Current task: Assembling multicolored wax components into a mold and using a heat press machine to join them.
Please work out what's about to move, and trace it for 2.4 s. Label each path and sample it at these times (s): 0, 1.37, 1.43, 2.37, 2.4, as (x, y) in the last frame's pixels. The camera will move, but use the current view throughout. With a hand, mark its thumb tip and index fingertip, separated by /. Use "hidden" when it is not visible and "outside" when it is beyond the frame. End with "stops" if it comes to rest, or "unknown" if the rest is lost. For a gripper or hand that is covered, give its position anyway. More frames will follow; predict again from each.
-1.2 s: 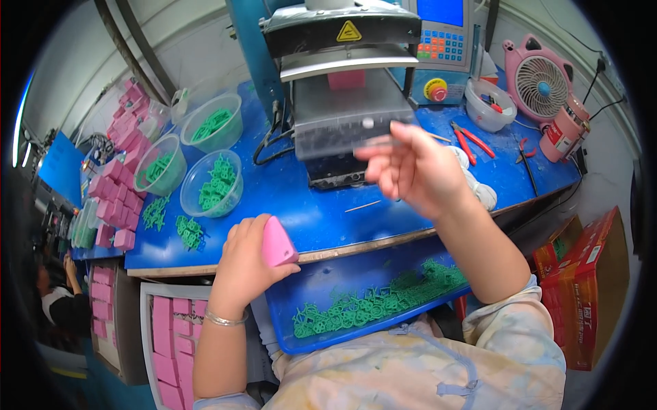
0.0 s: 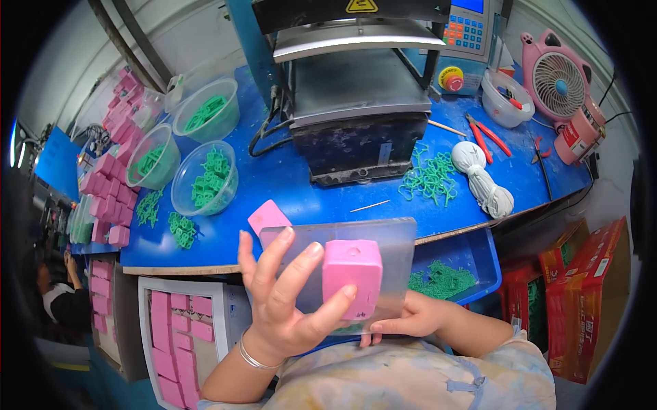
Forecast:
clear plastic plate: (339, 275) (356, 95) (357, 93) (353, 108) (350, 109)
pink mold block: (352, 278) (346, 56) (348, 55) hidden hidden
pink mold block: (269, 220) (280, 229) (281, 229) (269, 233) (268, 234)
left hand: (347, 297)/(350, 286) (294, 241)/(261, 199) (294, 241)/(262, 199) (283, 250)/(239, 204) (282, 251)/(237, 205)
right hand: (374, 330)/(347, 311) (437, 105)/(403, 116) (434, 102)/(403, 124) (390, 94)/(391, 143) (388, 93)/(388, 142)

